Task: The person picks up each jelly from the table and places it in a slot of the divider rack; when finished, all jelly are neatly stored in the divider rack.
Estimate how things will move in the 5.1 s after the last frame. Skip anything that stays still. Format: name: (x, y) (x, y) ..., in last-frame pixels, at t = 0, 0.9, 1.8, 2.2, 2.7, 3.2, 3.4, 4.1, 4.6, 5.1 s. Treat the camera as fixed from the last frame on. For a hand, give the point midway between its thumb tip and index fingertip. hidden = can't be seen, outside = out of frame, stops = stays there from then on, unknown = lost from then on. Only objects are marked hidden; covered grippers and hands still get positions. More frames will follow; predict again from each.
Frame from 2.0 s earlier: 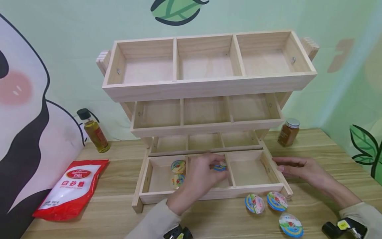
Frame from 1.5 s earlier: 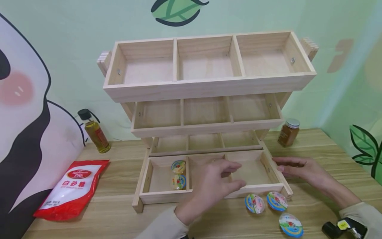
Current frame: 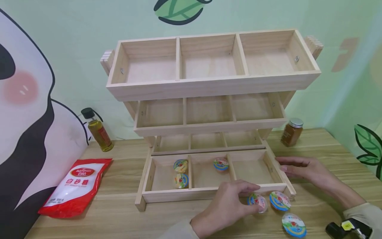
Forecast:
pink jelly cup with blue-rimmed lid: (258, 202) (258, 204) (259, 207) (259, 207) (259, 207) (259, 205) (257, 200) (236, 178) (224, 171) (223, 172)
left hand: (253, 192) (252, 196) (254, 201) (254, 201) (254, 202) (253, 199) (251, 195) (232, 175) (222, 168) (221, 167)

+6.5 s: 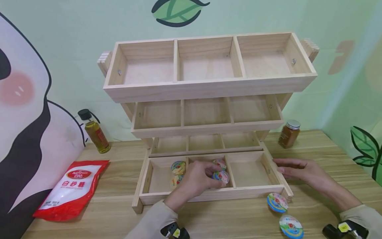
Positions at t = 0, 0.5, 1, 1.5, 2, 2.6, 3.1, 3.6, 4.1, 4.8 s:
left hand: (218, 173) (219, 175) (218, 176) (218, 176) (215, 170) (233, 169) (262, 188) (280, 205) (282, 212) (284, 219)

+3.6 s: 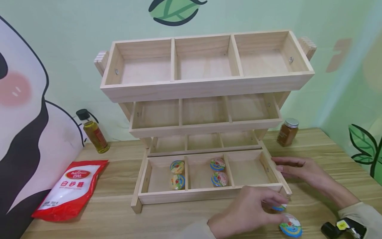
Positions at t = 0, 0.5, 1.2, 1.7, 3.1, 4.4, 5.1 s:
white-green jelly cup with blue-rimmed lid: (290, 226) (290, 226) (293, 228) (293, 228) (292, 228) (259, 168) (256, 161)
left hand: (278, 204) (280, 210) (282, 218) (284, 220) (284, 222) (253, 165) (251, 159)

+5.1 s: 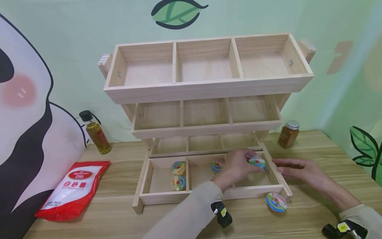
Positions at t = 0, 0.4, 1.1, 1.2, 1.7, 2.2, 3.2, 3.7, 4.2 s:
left hand: (252, 160) (252, 160) (253, 161) (252, 161) (252, 161) (253, 156) (275, 180) (276, 188) (275, 192)

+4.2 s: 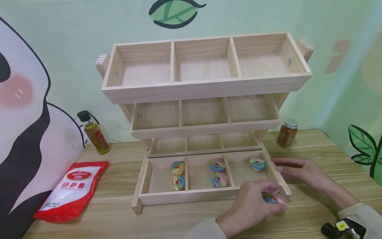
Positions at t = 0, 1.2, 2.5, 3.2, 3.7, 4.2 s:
pink jelly cup with blue-rimmed lid: (275, 201) (277, 203) (281, 207) (270, 182) (262, 172) (261, 173)
left hand: (274, 191) (272, 194) (276, 201) (266, 178) (258, 169) (257, 170)

